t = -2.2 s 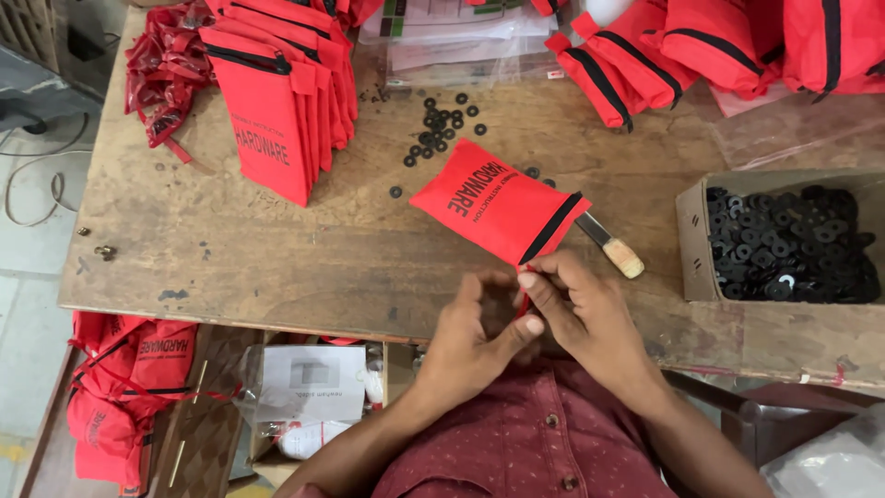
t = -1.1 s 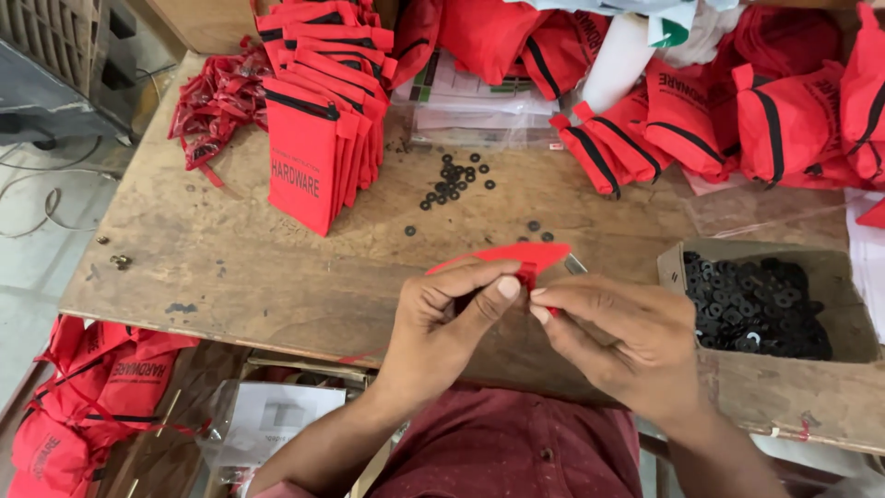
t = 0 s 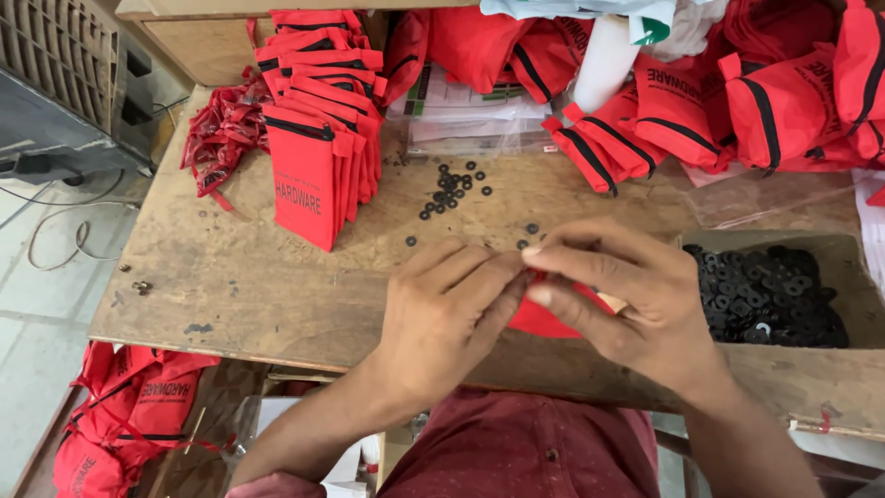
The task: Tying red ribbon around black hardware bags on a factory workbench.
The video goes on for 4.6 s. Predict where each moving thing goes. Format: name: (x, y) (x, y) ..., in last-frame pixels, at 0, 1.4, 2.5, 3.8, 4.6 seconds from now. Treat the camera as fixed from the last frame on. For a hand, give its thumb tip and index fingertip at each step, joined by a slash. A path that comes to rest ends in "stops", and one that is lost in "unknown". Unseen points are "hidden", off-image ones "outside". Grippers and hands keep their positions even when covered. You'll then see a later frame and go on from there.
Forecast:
red zippered hardware pouch: (553, 313) (550, 326) (549, 317) (547, 275) (569, 335)
short red ribbon piece: (535, 277) (560, 274) (566, 297) (524, 293) (586, 288)
left hand: (519, 284)/(517, 261) (534, 275)/(553, 271) (558, 311)/(570, 305) (548, 290)/(549, 273) (565, 293)/(582, 294)
right hand: (541, 287)/(539, 249) (558, 294)/(573, 271) (603, 285)/(576, 265) (561, 305)/(560, 271) (596, 291)/(610, 280)

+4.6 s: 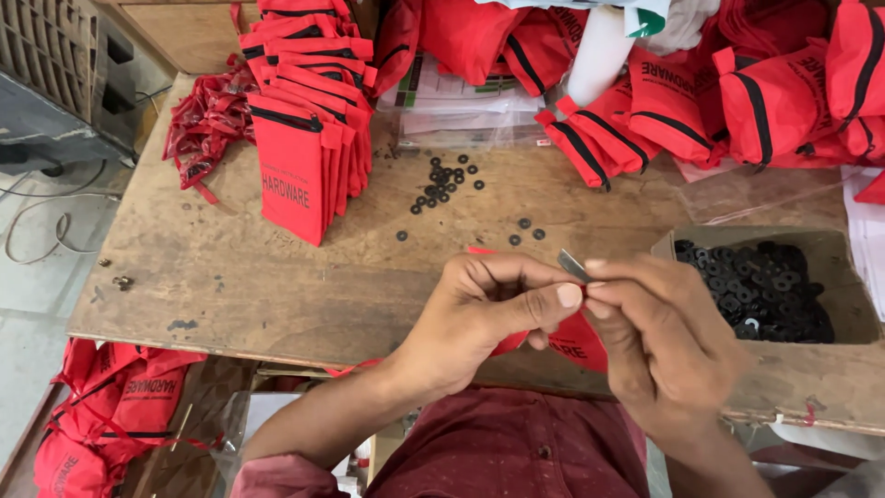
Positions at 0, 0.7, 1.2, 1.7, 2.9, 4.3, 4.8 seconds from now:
red zippered hardware pouch: (564, 336) (559, 329) (547, 194) (499, 186) stops
small knife with pale handle: (575, 268) (575, 268) (575, 268) hidden (552, 362) (567, 377) (613, 388)
short red ribbon piece: (581, 289) (583, 308) (539, 242) (508, 297) (495, 292) (501, 308) (485, 301)
long red ribbon: (353, 368) (352, 368) (332, 351) (385, 361) (528, 359) (545, 366) (541, 348)
left hand: (560, 294)/(578, 295) (555, 295)/(565, 301) (502, 290)/(516, 294) (503, 380)/(504, 342) (508, 345)/(533, 323) (544, 367)/(523, 365) (524, 353)/(516, 351)
right hand: (591, 292)/(605, 282) (645, 302)/(639, 304) (597, 176)/(569, 150) (553, 255)/(525, 224) (563, 362)/(538, 362) (563, 372)/(558, 375) (648, 401)/(637, 394)

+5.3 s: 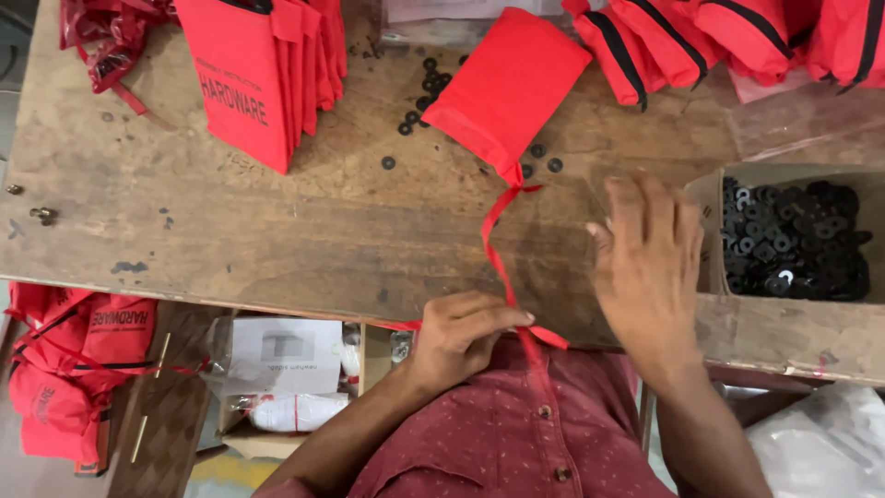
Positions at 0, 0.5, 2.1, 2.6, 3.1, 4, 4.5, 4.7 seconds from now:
red zippered hardware pouch: (507, 89) (507, 89) (52, 399) (2, 396) (2, 396) hidden hidden hidden
red zippered hardware pouch: (747, 30) (747, 30) hidden hidden hidden outside outside (565, 167)
small knife with pale handle: (617, 272) (629, 217) stops
long red ribbon: (546, 336) (551, 281) hidden hidden (443, 335) (586, 245) (581, 280) (622, 342)
left hand: (505, 321)/(522, 313) (515, 280)/(515, 271) (106, 383)/(95, 379) (144, 305)/(141, 302) (94, 376)/(62, 388) (568, 250)/(569, 238) (565, 288)/(568, 283) (600, 342)/(599, 336)
right hand: (598, 220)/(613, 180) (546, 292)/(543, 257) unknown

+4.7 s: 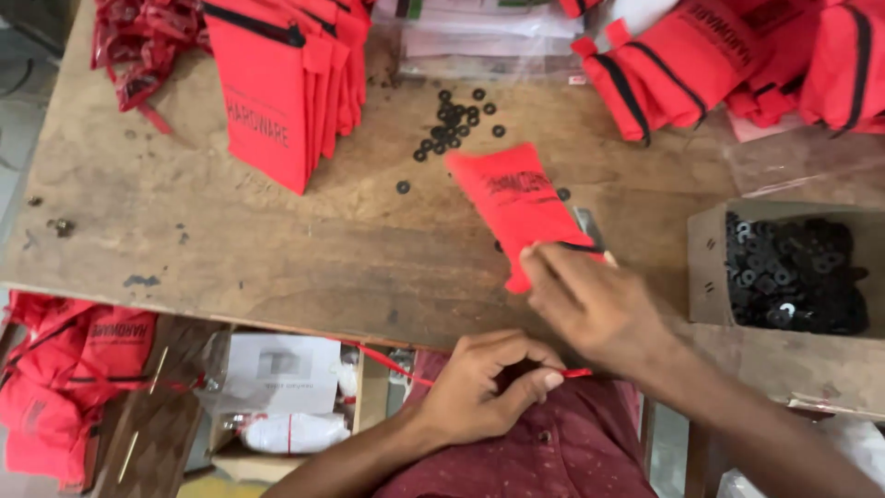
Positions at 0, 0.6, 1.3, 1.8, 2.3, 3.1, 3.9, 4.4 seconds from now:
long red ribbon: (573, 373) (526, 350) (548, 314) (547, 331) stops
left hand: (553, 373)/(552, 367) (533, 324)/(546, 322) (540, 302)/(530, 288) (547, 312)/(557, 291) (551, 308)/(550, 281) (548, 294)/(534, 281) (546, 309)/(555, 295) (545, 309)/(552, 300)
right hand: (546, 290)/(537, 250) (558, 325)/(548, 309) (572, 293)/(556, 285) (597, 280)/(581, 271) (588, 286)/(575, 274) stops

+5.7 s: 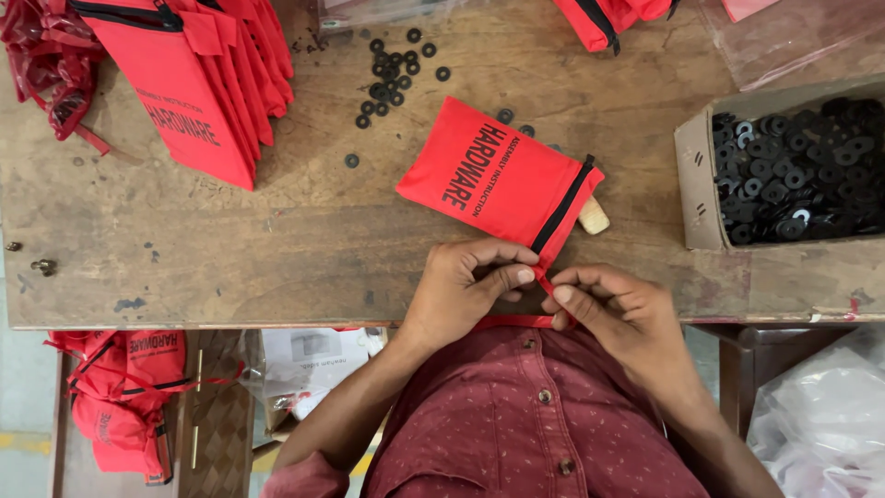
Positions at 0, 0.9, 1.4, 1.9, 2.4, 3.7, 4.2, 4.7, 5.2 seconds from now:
red zippered hardware pouch: (499, 177) (501, 176) (502, 177) (499, 179) (502, 181) (527, 178) (508, 188) (497, 183) (492, 180)
long red ribbon: (526, 320) (524, 319) (528, 318) (521, 321) (515, 322) hidden (522, 335) (532, 270) (522, 279)
left hand: (526, 269)/(532, 255) (527, 270)/(535, 256) (533, 273)/(541, 263) (531, 278)/(536, 266) (517, 267)/(526, 254) (533, 284)/(533, 255) (512, 271)/(518, 260) (536, 305)/(508, 271) (513, 305)/(527, 296)
right hand: (567, 294)/(555, 279) (561, 286)/(552, 275) (552, 278)/(563, 252) (553, 295)/(557, 279) (557, 296)/(564, 271) (596, 278)/(595, 264) (560, 299)/(563, 257) (548, 275)/(544, 250) (545, 261)/(533, 237)

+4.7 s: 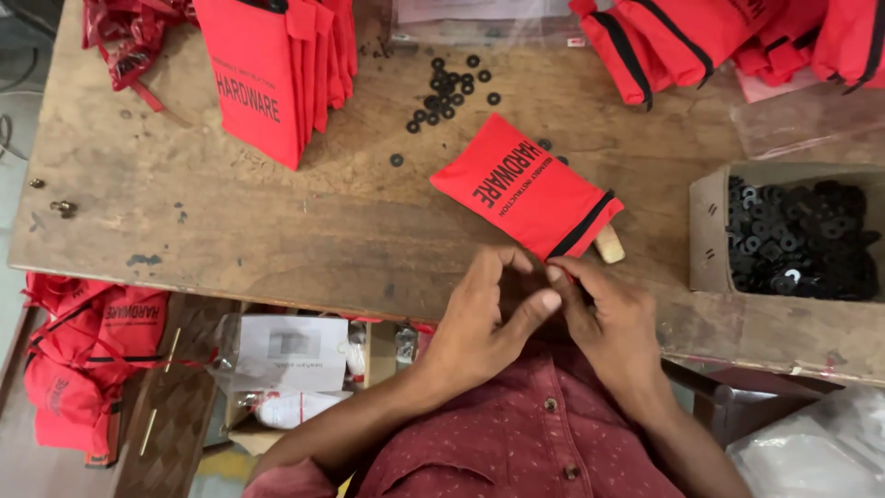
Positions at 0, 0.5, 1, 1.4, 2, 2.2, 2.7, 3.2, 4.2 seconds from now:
red zippered hardware pouch: (526, 191) (525, 184) (481, 199) (558, 236) (611, 299) (577, 265) (557, 318) (560, 299) (568, 286)
long red ribbon: (545, 270) (538, 274) (548, 254) (506, 371) (572, 279) (583, 287) (592, 306) (618, 279) (619, 274)
left hand: (547, 298)/(528, 264) (526, 298)/(536, 295) (523, 282)/(538, 248) (546, 302)/(576, 291) (557, 306)/(560, 276) (559, 298)/(569, 271) (575, 286)/(575, 268) (582, 284)/(606, 283) (582, 315)/(624, 281)
right hand: (555, 280)/(555, 257) (561, 257)/(556, 234) (551, 297)/(552, 281) (613, 318)/(571, 303) (580, 257)/(579, 240) (599, 249)/(574, 246) (578, 319)/(569, 262) (603, 315)/(663, 284) (638, 284)/(643, 291)

